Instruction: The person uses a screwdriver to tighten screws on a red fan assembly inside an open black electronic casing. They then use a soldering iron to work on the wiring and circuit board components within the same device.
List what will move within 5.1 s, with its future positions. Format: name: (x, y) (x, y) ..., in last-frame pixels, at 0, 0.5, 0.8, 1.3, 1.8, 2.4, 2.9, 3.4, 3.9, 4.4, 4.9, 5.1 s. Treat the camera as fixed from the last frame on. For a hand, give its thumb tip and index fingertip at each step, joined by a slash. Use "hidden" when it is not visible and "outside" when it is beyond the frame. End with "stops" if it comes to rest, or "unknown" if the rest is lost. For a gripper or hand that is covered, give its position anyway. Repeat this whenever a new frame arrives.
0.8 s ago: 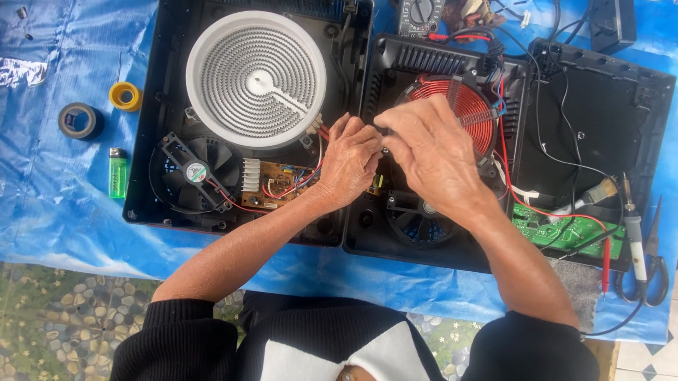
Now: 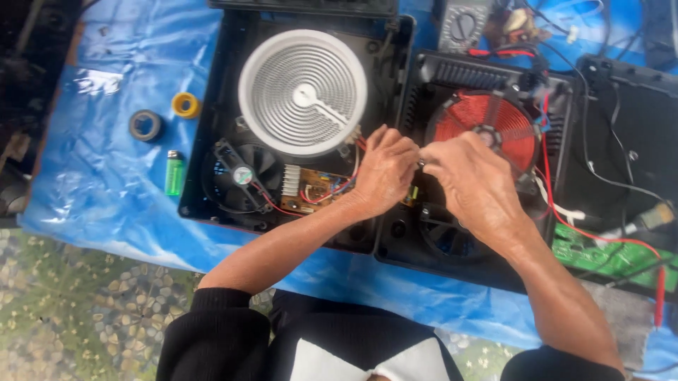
screwdriver with brass-colored end: (423, 164) (453, 151) (446, 149) (459, 152) (466, 156) (464, 154) (457, 157) (446, 149) (447, 147) (455, 156) (468, 143) (465, 146)
left hand: (418, 165)/(417, 167) (429, 175)/(424, 162) (439, 166)/(434, 149) (446, 163)/(441, 157) (448, 165)/(442, 158) (447, 160)/(441, 156) (440, 159)/(436, 158) (441, 159)/(436, 152) (443, 161)/(435, 155) (446, 166)/(442, 162) (449, 160)/(439, 163) (447, 160)/(442, 160)
right hand: (421, 164)/(421, 152) (428, 143)/(454, 138) (416, 143)/(445, 139) (446, 153)/(443, 137) (443, 152)/(458, 143) (446, 154)/(454, 141) (430, 154)/(440, 152) (432, 152)/(444, 139) (436, 154)/(431, 142) (440, 163)/(440, 153) (447, 139)/(462, 137) (446, 146)/(449, 141)

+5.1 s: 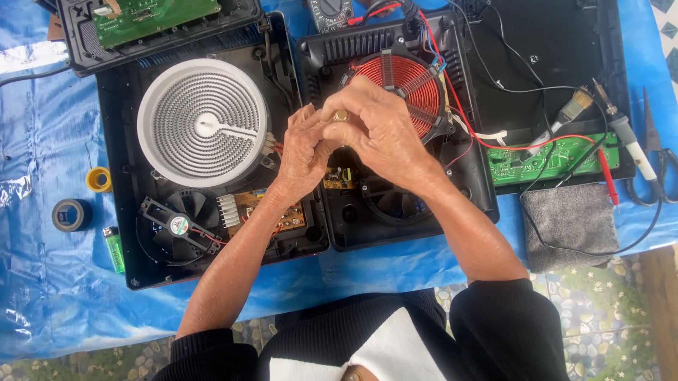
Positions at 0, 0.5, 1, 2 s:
screwdriver with brass-colored end: (340, 115) (331, 112) (331, 121) (336, 137)
left hand: (347, 133)/(345, 135) (339, 135)/(341, 142) (333, 136)/(341, 143) (350, 152)/(350, 160)
right hand: (323, 122)/(324, 117) (317, 118)/(320, 110) (321, 125)/(319, 110) (328, 149)/(322, 122)

